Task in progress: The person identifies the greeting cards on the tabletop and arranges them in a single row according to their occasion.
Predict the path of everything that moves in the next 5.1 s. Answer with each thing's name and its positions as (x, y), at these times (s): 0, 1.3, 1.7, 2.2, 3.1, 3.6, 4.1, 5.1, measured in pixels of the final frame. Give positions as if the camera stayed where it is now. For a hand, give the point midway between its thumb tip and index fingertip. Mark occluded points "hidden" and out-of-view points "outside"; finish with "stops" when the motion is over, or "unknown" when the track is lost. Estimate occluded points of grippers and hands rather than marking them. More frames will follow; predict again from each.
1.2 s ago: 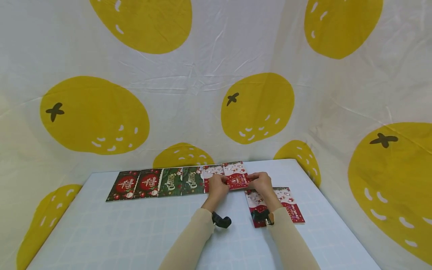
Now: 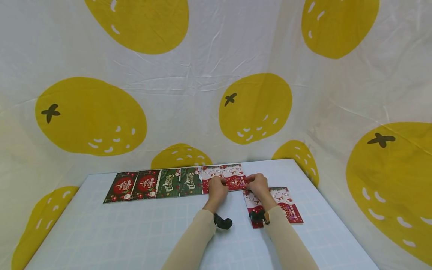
left hand: (227, 185) (227, 187) (227, 187) (227, 186) (229, 187) (230, 185) (238, 190) (247, 198)
right hand: (246, 183) (245, 185) (246, 185) (246, 185) (244, 186) (246, 181) (249, 182) (260, 187)

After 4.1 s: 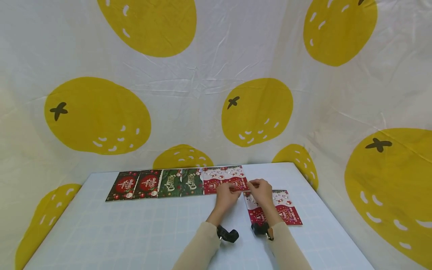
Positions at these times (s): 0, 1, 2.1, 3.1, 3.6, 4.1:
left hand: (239, 191) (248, 199) (250, 202) (247, 203) (243, 199) (241, 197)
right hand: (250, 184) (261, 188) (263, 194) (264, 194) (262, 192) (260, 190)

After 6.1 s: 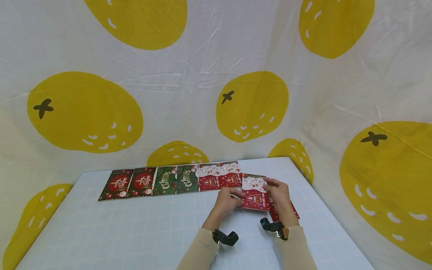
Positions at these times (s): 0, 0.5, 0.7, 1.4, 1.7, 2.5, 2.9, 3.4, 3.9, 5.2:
red and white Christmas card: (255, 192) (248, 184) (244, 182) (239, 180) (239, 180) (244, 179) (249, 176) (251, 172) stops
left hand: (243, 201) (238, 195) (236, 193) (231, 190) (231, 190) (235, 190) (239, 185) (242, 180) stops
right hand: (266, 183) (259, 183) (256, 184) (252, 188) (253, 188) (257, 187) (261, 183) (264, 179) stops

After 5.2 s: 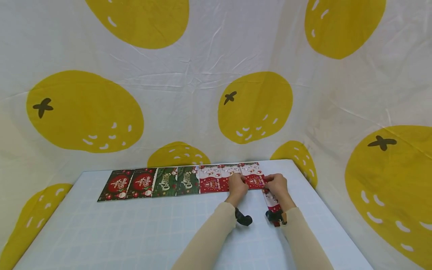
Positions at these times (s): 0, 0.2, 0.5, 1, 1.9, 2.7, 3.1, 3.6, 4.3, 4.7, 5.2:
left hand: (246, 184) (246, 185) (246, 185) (246, 186) (246, 186) (247, 187) (249, 187) (253, 187) (263, 193) (267, 196) (268, 197)
right hand: (265, 182) (265, 182) (265, 183) (265, 183) (265, 183) (265, 183) (265, 184) (266, 183) (271, 185) (280, 187) (287, 192)

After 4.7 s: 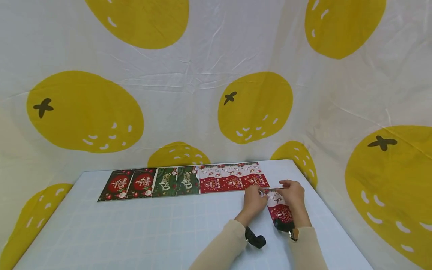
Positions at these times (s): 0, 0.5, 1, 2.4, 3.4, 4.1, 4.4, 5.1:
red and white Christmas card: (279, 206) (281, 206) (282, 207) (279, 206) (280, 200) (282, 197) (280, 194) (267, 185)
left hand: (267, 197) (268, 197) (269, 197) (263, 197) (267, 201) (272, 207) (270, 205) (259, 196)
right hand: (280, 188) (287, 192) (286, 194) (285, 191) (289, 187) (291, 185) (290, 184) (280, 185)

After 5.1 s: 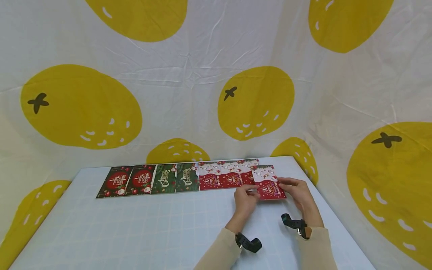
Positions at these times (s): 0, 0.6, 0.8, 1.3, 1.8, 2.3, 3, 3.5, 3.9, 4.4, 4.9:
red and white Christmas card: (267, 182) (262, 179) (261, 179) (261, 179) (263, 178) (266, 176) (267, 172) (269, 171) (271, 170) stops
left hand: (259, 194) (254, 190) (254, 190) (253, 189) (256, 189) (258, 187) (260, 183) (261, 183) (266, 182) (270, 182) (272, 182)
right hand: (281, 182) (276, 185) (275, 186) (276, 187) (278, 186) (281, 184) (284, 181) (285, 179) (287, 178) stops

